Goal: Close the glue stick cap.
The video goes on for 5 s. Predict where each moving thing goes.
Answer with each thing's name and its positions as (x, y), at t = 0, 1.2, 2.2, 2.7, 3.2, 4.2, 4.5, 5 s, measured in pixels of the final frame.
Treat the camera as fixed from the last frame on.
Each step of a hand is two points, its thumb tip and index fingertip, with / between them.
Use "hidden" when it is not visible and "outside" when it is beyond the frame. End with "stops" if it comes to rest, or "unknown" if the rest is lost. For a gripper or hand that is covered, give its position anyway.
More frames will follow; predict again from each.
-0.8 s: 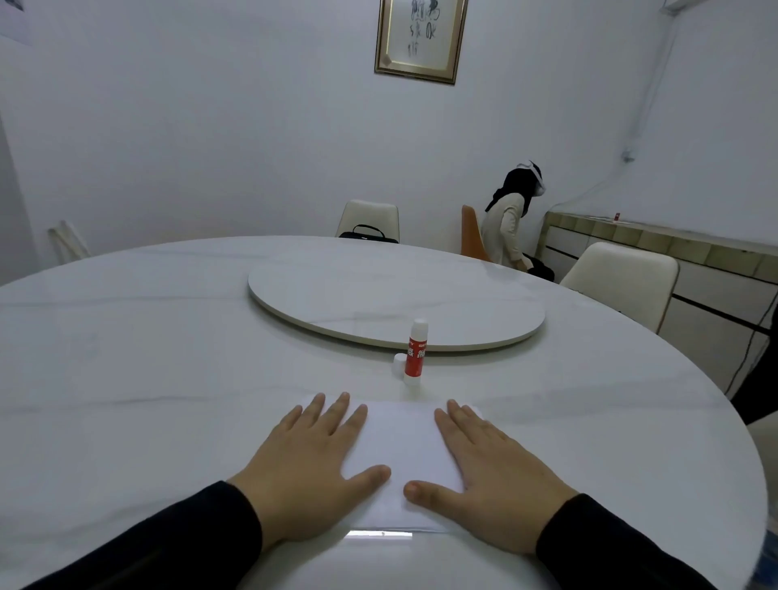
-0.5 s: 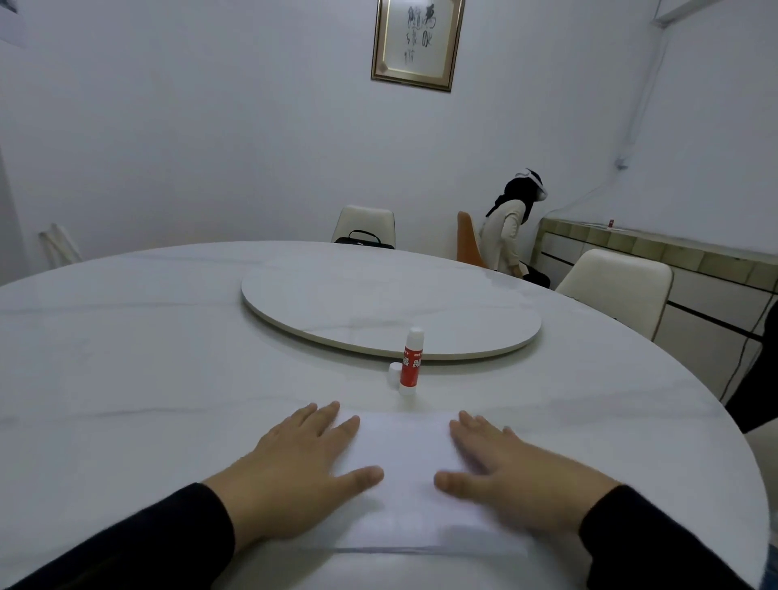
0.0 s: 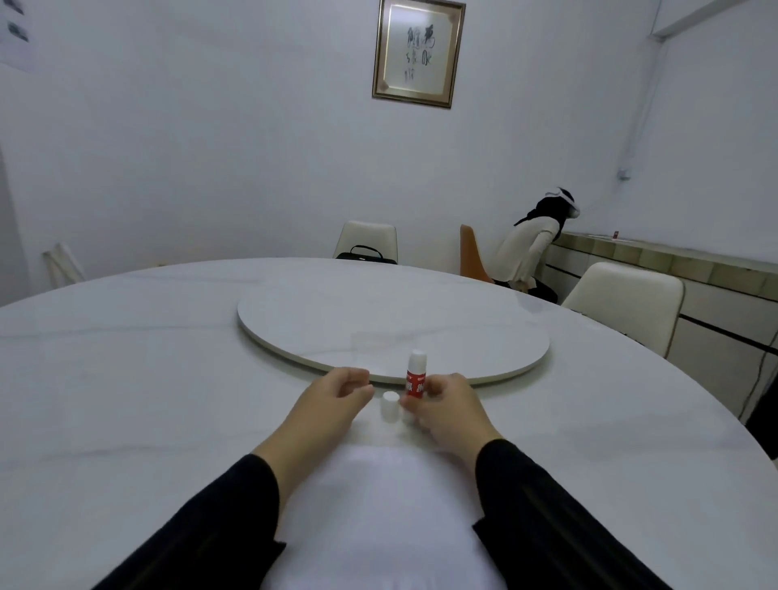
red and white glue stick: (416, 383) (377, 351) (372, 348) (359, 375) (390, 396) (381, 400) (382, 402) (387, 404)
small white glue stick cap: (390, 405) (390, 405) (390, 405) (393, 377) (396, 350) (389, 355) (390, 357) (394, 360)
left hand: (372, 383)/(374, 368) (369, 333)/(383, 323) (365, 326)/(377, 321) (353, 355)/(371, 351) (389, 373)/(402, 366) (383, 377)/(393, 377) (385, 378)/(396, 374) (391, 381)/(398, 375)
right hand: (397, 394)/(405, 402) (396, 373)/(383, 396) (385, 390)/(414, 359) (391, 407)/(374, 394) (390, 342)/(392, 332) (385, 352)/(393, 332) (382, 355)/(390, 342) (398, 347)/(387, 341)

